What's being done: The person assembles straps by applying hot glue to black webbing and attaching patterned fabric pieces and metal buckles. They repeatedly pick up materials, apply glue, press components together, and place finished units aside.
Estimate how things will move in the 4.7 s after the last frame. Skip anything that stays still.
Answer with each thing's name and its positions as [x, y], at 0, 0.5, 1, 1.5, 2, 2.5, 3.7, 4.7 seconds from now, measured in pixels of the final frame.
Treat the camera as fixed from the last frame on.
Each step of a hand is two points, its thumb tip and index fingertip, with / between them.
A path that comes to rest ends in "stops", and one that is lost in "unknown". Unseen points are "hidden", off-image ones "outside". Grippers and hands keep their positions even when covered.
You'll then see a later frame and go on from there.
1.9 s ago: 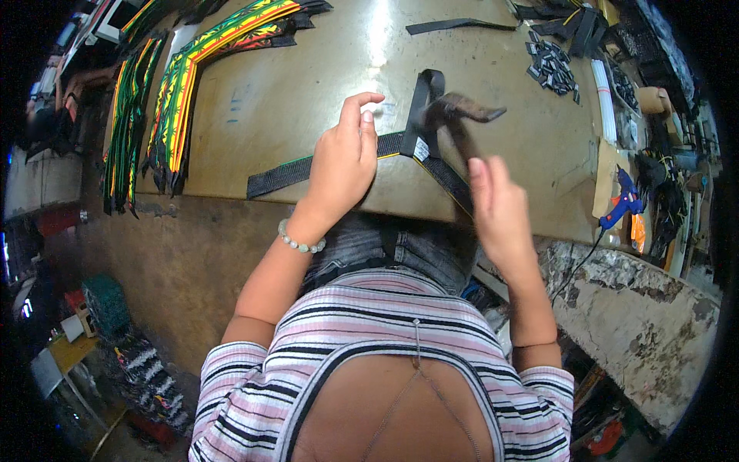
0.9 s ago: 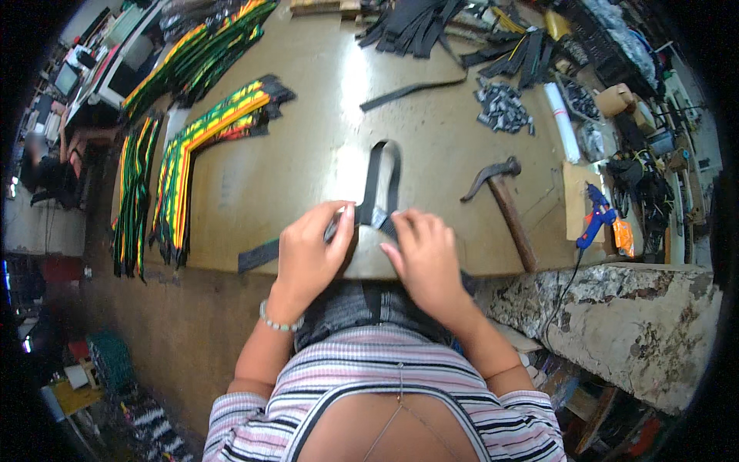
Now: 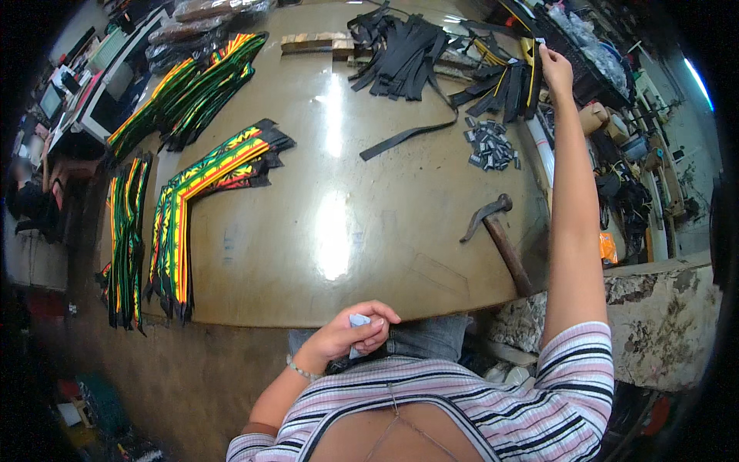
blue hot glue gun: [581, 234] [581, 234] [581, 234] [581, 234] [581, 234] [579, 235] [420, 194] hidden
black webbing strip: [423, 128] [415, 136] [413, 179] [396, 226] [371, 226] [371, 254] [370, 228] [370, 248]
bunch of white printed labels: [359, 323] [339, 290] [340, 294] [341, 297] [344, 310] [348, 323] [354, 328] [151, 209]
left hand: [377, 319]/[394, 321] [363, 280]/[374, 279] [342, 257]/[332, 246] [368, 293]/[360, 298] [371, 301]/[369, 292] [368, 325]/[369, 304] [368, 326]/[370, 310] [172, 192]/[164, 191]
right hand: [531, 40]/[534, 39] [388, 156]/[379, 149] [379, 232]/[369, 226] [380, 246]/[364, 247] [363, 123]/[375, 128] [577, 233]/[592, 239] [420, 208]/[429, 174] [549, 221]/[547, 206]

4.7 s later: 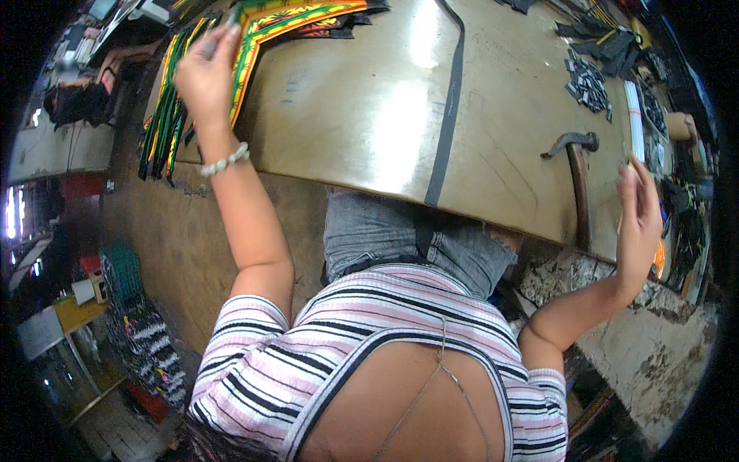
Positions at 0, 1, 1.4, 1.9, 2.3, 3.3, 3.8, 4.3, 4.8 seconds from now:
blue hot glue gun: hidden [647, 205] [647, 205] [653, 209] [571, 98] [501, 132] [650, 222] stops
V-shaped green, yellow and red patterned strap: [249, 28] [449, 108] [452, 106] [450, 104] [451, 106] [453, 105] [449, 107] [450, 105] [453, 132]
bunch of white printed labels: [211, 46] [416, 102] [430, 111] [418, 104] [423, 104] [423, 102] [416, 106] [419, 104] [424, 132]
small black folded tag: hidden hidden hidden hidden hidden hidden hidden [569, 87] [465, 133]
left hand: [240, 30]/[230, 31] [437, 107]/[424, 101] [436, 112]/[445, 105] [437, 106]/[442, 100] [441, 109]/[435, 96] [440, 107]/[435, 93] [437, 106]/[433, 96] [438, 106]/[432, 97] [438, 136]/[437, 125]
right hand: [632, 179]/[632, 166] [460, 109]/[464, 99] [494, 144]/[498, 129] [647, 212]/[660, 224] [586, 117]/[604, 99] [499, 150]/[517, 119] [649, 223]/[648, 239] [569, 83]/[573, 79] [469, 137]/[473, 127]

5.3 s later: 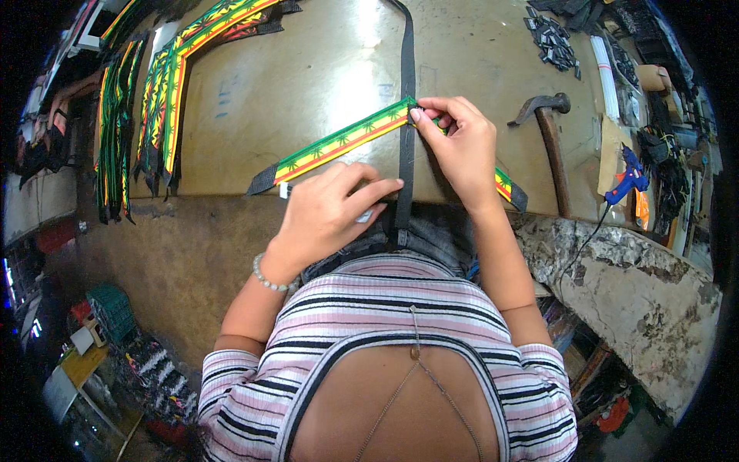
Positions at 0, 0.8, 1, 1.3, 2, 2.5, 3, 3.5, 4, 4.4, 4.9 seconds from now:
wooden-handled hammer: [553, 148] [553, 148] [553, 148] [553, 148] [553, 148] [553, 148] [466, 130] [508, 112] [560, 130] stops
black webbing strip: [408, 129] [412, 113] [414, 111] [413, 82] [412, 71] [412, 68] [410, 64] [410, 68] [459, 71] [446, 71] [425, 160]
V-shaped green, yellow and red patterned strap: [406, 111] [407, 103] [408, 103] [419, 114] [418, 120] [420, 115] [398, 111] [408, 116] [431, 114] [433, 149] [430, 122]
bunch of white printed labels: [365, 214] [373, 118] [378, 112] [380, 110] [386, 123] [389, 115] [354, 132] [357, 137] [399, 147] [388, 133] [398, 123]
left hand: [380, 206]/[397, 181] [402, 123]/[392, 112] [406, 117]/[390, 103] [408, 117]/[389, 98] [407, 115]/[409, 98] [406, 111]/[405, 95] [372, 121]/[370, 114] [382, 133]/[370, 119] [422, 136]/[414, 133] [419, 131]/[410, 122] [411, 122]/[404, 115]
right hand: [416, 115]/[423, 103] [418, 116]/[422, 100] [418, 119]/[421, 101] [403, 83]/[412, 81] [439, 131]/[425, 115] [503, 113]/[516, 92] [471, 138]/[478, 150] [503, 128]/[517, 127] [452, 94]/[426, 93] [424, 124]/[414, 120] [437, 132]/[424, 100]

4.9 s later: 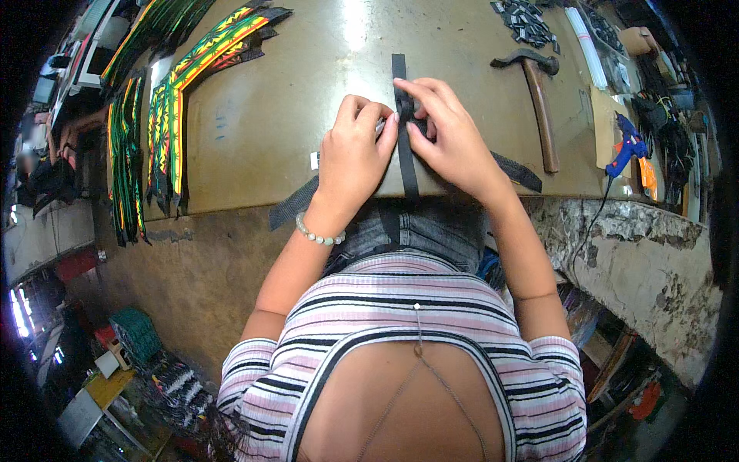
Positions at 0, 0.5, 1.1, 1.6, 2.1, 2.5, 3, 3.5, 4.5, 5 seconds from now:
blue hot glue gun: [627, 144] [627, 144] [627, 144] [628, 145] [497, 97] [465, 92] [479, 146] [621, 136] stops
black webbing strip: [406, 156] [402, 162] [411, 160] [400, 161] [403, 157] [405, 155] [405, 158] [399, 79] stops
bunch of white printed labels: [380, 125] [378, 123] [369, 116] [364, 110] [362, 144] [365, 146] [366, 148] [349, 143] [359, 137] [359, 142]
left hand: [392, 122]/[385, 117] [390, 119]/[382, 112] [394, 126]/[403, 115] [391, 126]/[399, 113] [379, 134]/[381, 124] [380, 134]/[382, 125] [380, 134]/[382, 123] [299, 74]/[321, 58] [356, 102]/[366, 73] [326, 92]/[403, 99]
right hand: [417, 127]/[399, 99] [413, 109]/[402, 86] [424, 174]/[416, 159] [593, 158]/[613, 166] [516, 111]/[520, 94] [462, 103]/[478, 84] [499, 146]/[503, 128] [538, 124]/[533, 123] [408, 108]/[414, 115] [433, 123]/[424, 118]

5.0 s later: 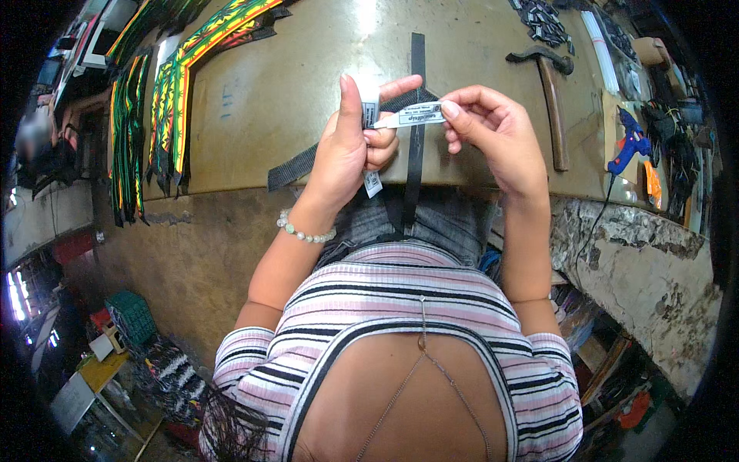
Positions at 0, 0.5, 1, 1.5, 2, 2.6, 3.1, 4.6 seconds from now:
bunch of white printed labels: [371, 125] [363, 137] [392, 122] [392, 122] [386, 114] [393, 119] [390, 120] [392, 96]
single white printed label: [413, 115] [498, 63] [417, 107] [416, 98] [438, 94] [435, 117] [430, 122] [414, 99]
left hand: [341, 71]/[418, 85] [336, 76]/[401, 76] [385, 74]/[428, 74] [369, 75]/[416, 59] [425, 113]/[427, 95] [433, 127]/[429, 109] [425, 132]/[418, 126] [410, 102]/[386, 93]
right hand: [448, 111]/[438, 106] [532, 85]/[525, 74] [419, 113]/[421, 107] [420, 115]/[422, 103] [437, 131]/[445, 111] [444, 121]/[442, 115] [441, 130]/[436, 121] [417, 190]/[423, 157]

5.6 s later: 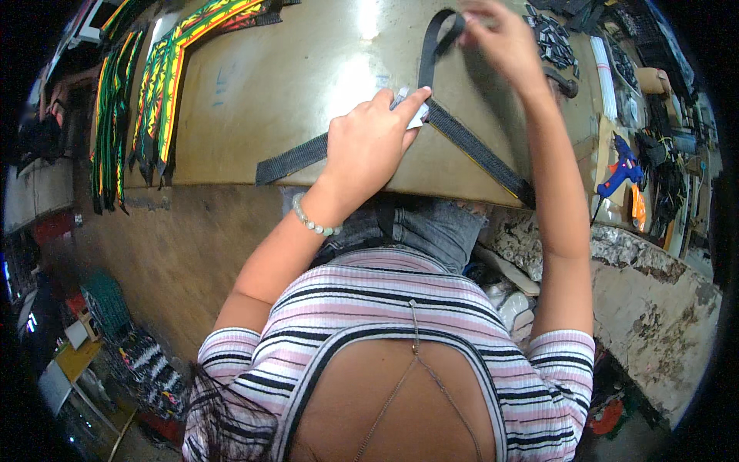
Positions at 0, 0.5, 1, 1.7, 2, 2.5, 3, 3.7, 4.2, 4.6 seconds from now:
wooden-handled hammer: [563, 84] [563, 109] [475, 125] [532, 123] stops
black webbing strip: [428, 52] [430, 55] [431, 52] outside hidden hidden hidden hidden hidden hidden
V-shaped green, yellow and red patterned strap: [432, 112] [426, 110] [426, 110] outside [589, 8] hidden hidden hidden hidden hidden
bunch of white printed labels: [400, 99] [362, 85] [389, 99] [298, 189] hidden hidden hidden [392, 108] [368, 125] [370, 167]
single white printed label: [418, 117] [411, 108] [413, 109] outside hidden hidden hidden hidden hidden hidden
black webbing strip: hidden hidden hidden hidden hidden hidden outside [459, 34] [446, 18] [453, 54]
left hand: [420, 123]/[425, 95] [384, 82]/[392, 78] [403, 108]/[394, 89] [420, 174]/[446, 141] outside outside outside [417, 116]/[399, 122] [385, 124]/[380, 123] [381, 171]/[372, 169]
right hand: [470, 24]/[470, 13] [539, 130]/[537, 141] [480, 155]/[490, 164] outside outside outside outside [435, 67]/[419, 75] unknown

